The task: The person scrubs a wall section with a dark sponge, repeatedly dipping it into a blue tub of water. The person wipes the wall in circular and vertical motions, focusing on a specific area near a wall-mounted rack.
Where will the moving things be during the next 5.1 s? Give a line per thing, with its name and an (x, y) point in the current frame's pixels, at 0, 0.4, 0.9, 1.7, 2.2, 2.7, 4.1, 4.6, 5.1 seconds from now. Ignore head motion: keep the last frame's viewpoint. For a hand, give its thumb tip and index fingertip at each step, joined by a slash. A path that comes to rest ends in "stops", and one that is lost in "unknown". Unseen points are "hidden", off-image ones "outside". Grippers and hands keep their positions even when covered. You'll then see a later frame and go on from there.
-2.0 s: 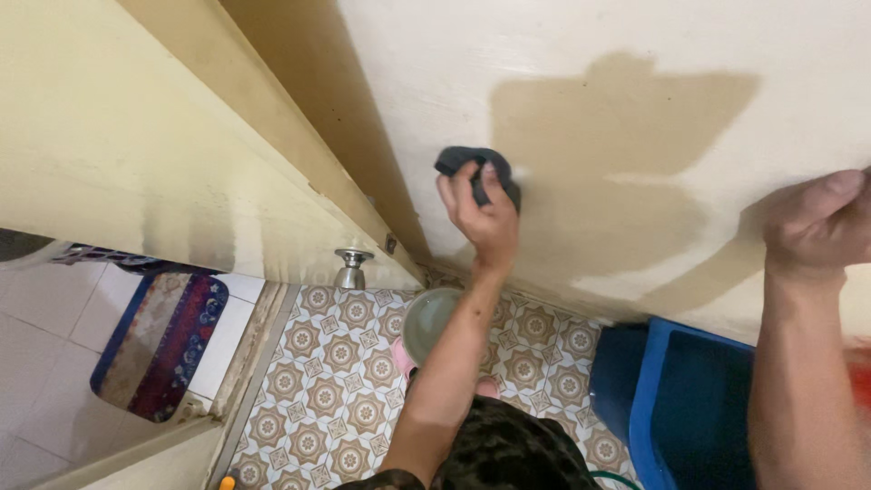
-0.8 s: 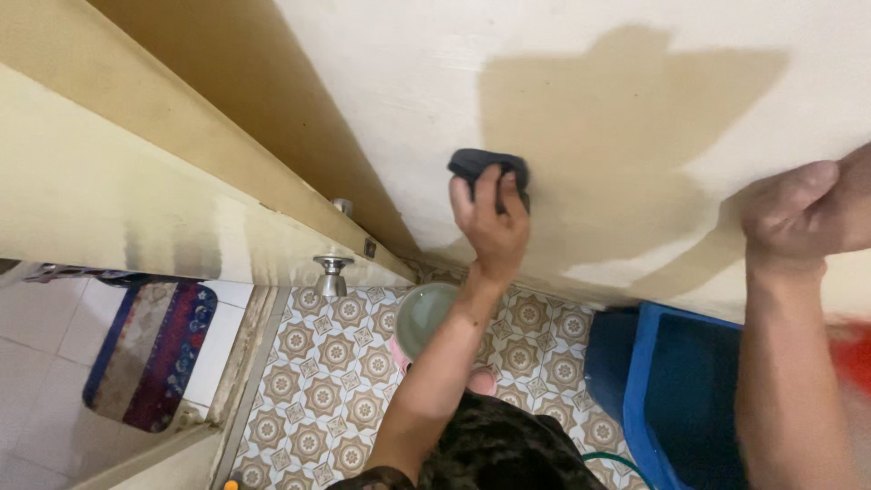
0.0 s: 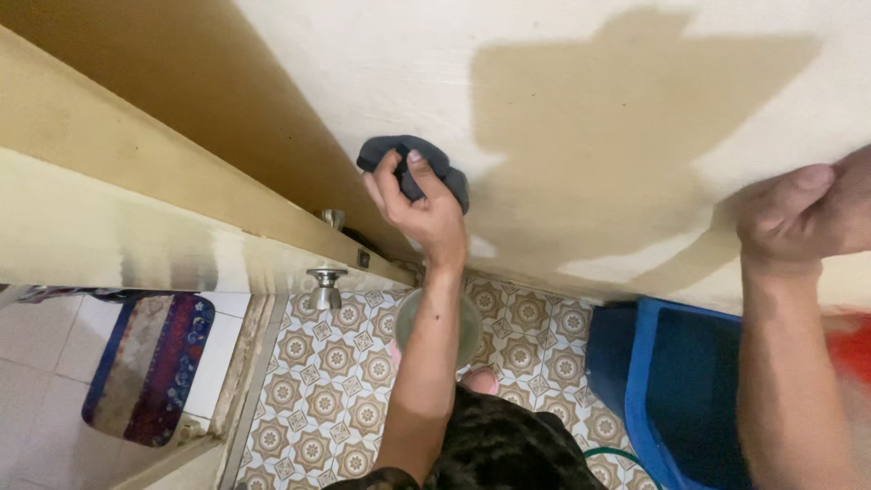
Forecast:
dark gray sponge: (414, 166) (483, 176) (437, 181) (433, 191) (486, 199) (498, 291) outside (678, 462) (624, 411)
left hand: (412, 160)/(399, 156) (503, 175)/(490, 166) (449, 183)/(437, 177) (422, 184)/(413, 182) (494, 195)/(485, 193) (483, 259)/(501, 250) (491, 396)/(486, 390) (449, 400)/(449, 393) (439, 399)/(440, 391)
right hand: (812, 161)/(850, 104) (810, 164)/outside (777, 157)/(764, 106) (781, 157)/(772, 105) (786, 158)/(767, 110) (746, 219)/(778, 173) outside (663, 462)/(689, 463) (631, 410)/(639, 412)

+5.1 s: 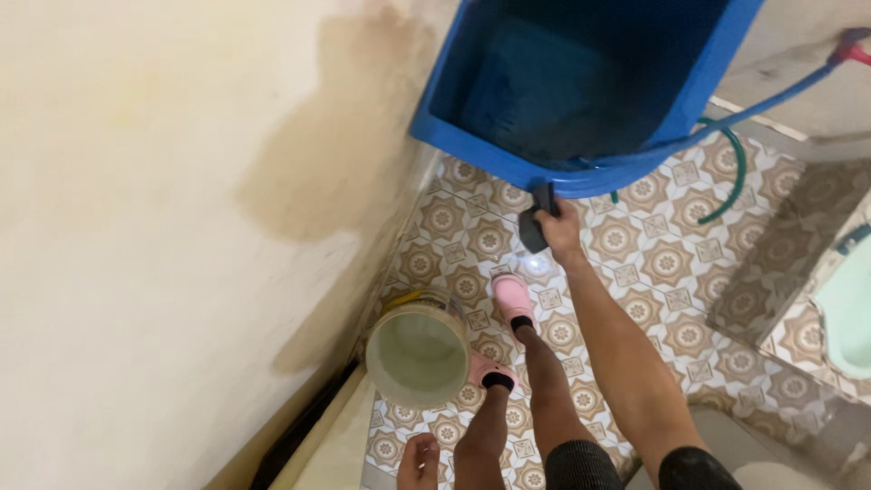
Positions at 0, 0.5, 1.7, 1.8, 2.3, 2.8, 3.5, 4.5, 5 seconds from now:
dark gray sponge: (538, 218) (469, 361) (269, 441) (257, 441) (205, 455) (125, 481) (128, 487) (112, 474) (89, 478)
left hand: (439, 439)/(435, 432) outside/(394, 481) outside outside outside outside outside outside outside
right hand: (539, 210)/(547, 197) (476, 342)/(461, 334) (258, 437)/(257, 414) (247, 437)/(246, 414) (192, 448)/(199, 429) (105, 478)/(118, 458) outside/(125, 476) (103, 476)/(110, 456) (79, 484)/(85, 462)

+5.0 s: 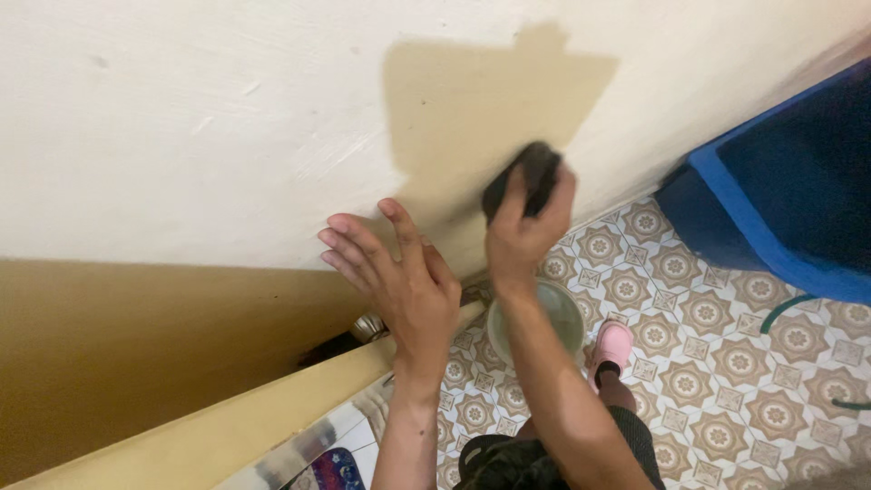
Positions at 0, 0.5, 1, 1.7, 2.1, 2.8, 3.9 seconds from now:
dark gray sponge: (521, 181) (456, 224) (494, 208) (578, 165) (592, 169) (494, 205) (512, 158)
right hand: (510, 181)/(533, 167) (468, 217)/(475, 198) (496, 205)/(507, 187) (573, 162)/(598, 150) (595, 164)/(611, 155) (500, 211)/(509, 189) (541, 150)/(543, 114)

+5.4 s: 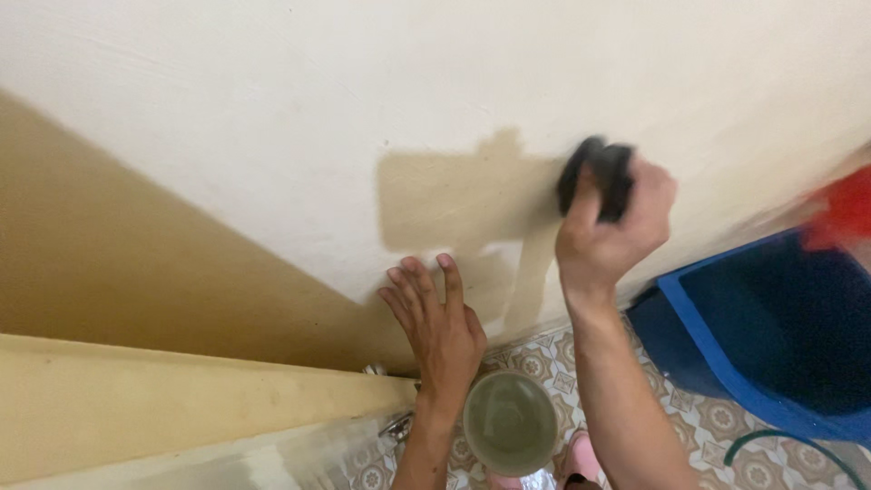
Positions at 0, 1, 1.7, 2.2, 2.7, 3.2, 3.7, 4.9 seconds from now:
dark gray sponge: (597, 178) (664, 115) (521, 190) (635, 377) (717, 483) (839, 446) (860, 359) (736, 347)
left hand: (461, 301)/(443, 254) (466, 307)/(447, 258) (464, 305)/(445, 256) (463, 301)/(442, 253) (601, 399)/(595, 351) (648, 438)/(643, 410) (651, 478)/(629, 447) (679, 401)/(648, 389)
right hand: (568, 166)/(586, 169) (655, 107)/(675, 95) (528, 199)/(529, 171) (663, 345)/(634, 338) (741, 475)/(711, 462) (843, 435)/(839, 432) (854, 362)/(865, 365) (755, 340)/(732, 327)

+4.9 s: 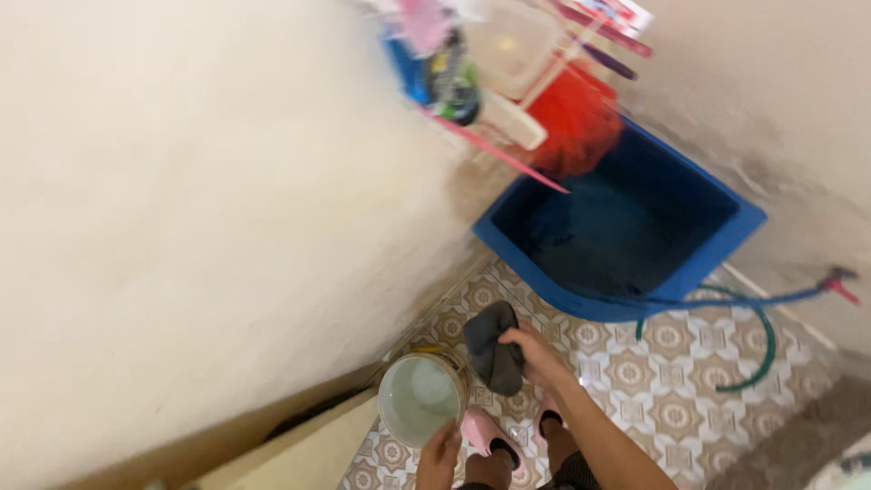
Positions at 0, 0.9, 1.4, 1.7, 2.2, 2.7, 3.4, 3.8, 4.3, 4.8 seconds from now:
dark gray sponge: (494, 347) (386, 442) (362, 435) (375, 393) (354, 290) (315, 282) (260, 304) (326, 231) (341, 220) (348, 216)
left hand: (452, 421)/(446, 406) (336, 427)/(366, 410) (300, 421)/(320, 396) (208, 444)/(212, 414) (154, 394)/(144, 383) (179, 373)/(180, 354) (169, 374)/(175, 360) (167, 370)/(179, 358) (163, 370)/(177, 360) (166, 359)/(180, 357)
right hand: (504, 336)/(492, 325) (399, 412)/(387, 394) (368, 434)/(374, 400) (372, 389)/(376, 367) (350, 286)/(358, 272) (309, 280)/(332, 266) (258, 305)/(262, 291) (321, 230)/(337, 216) (336, 207)/(348, 201) (345, 213)/(359, 205)

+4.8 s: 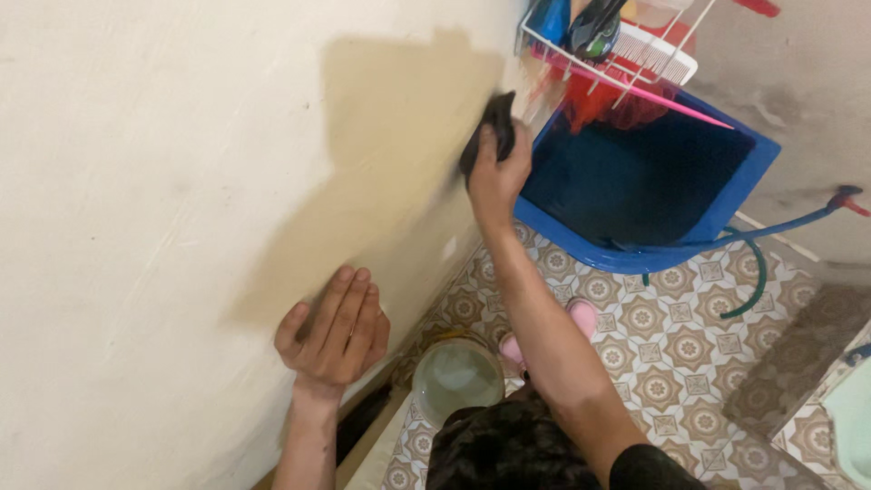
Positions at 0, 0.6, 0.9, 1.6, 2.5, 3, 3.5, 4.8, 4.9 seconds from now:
dark gray sponge: (489, 135) (469, 171) (487, 153) (421, 229) (477, 127) (488, 98) (475, 191) (441, 142) (368, 249)
right hand: (487, 130)/(499, 121) (472, 166)/(481, 157) (485, 150)/(498, 135) (431, 238)/(433, 204) (473, 120)/(488, 117) (476, 100)/(490, 105) (481, 178)/(465, 167) (409, 157)/(431, 126) (354, 264)/(374, 226)

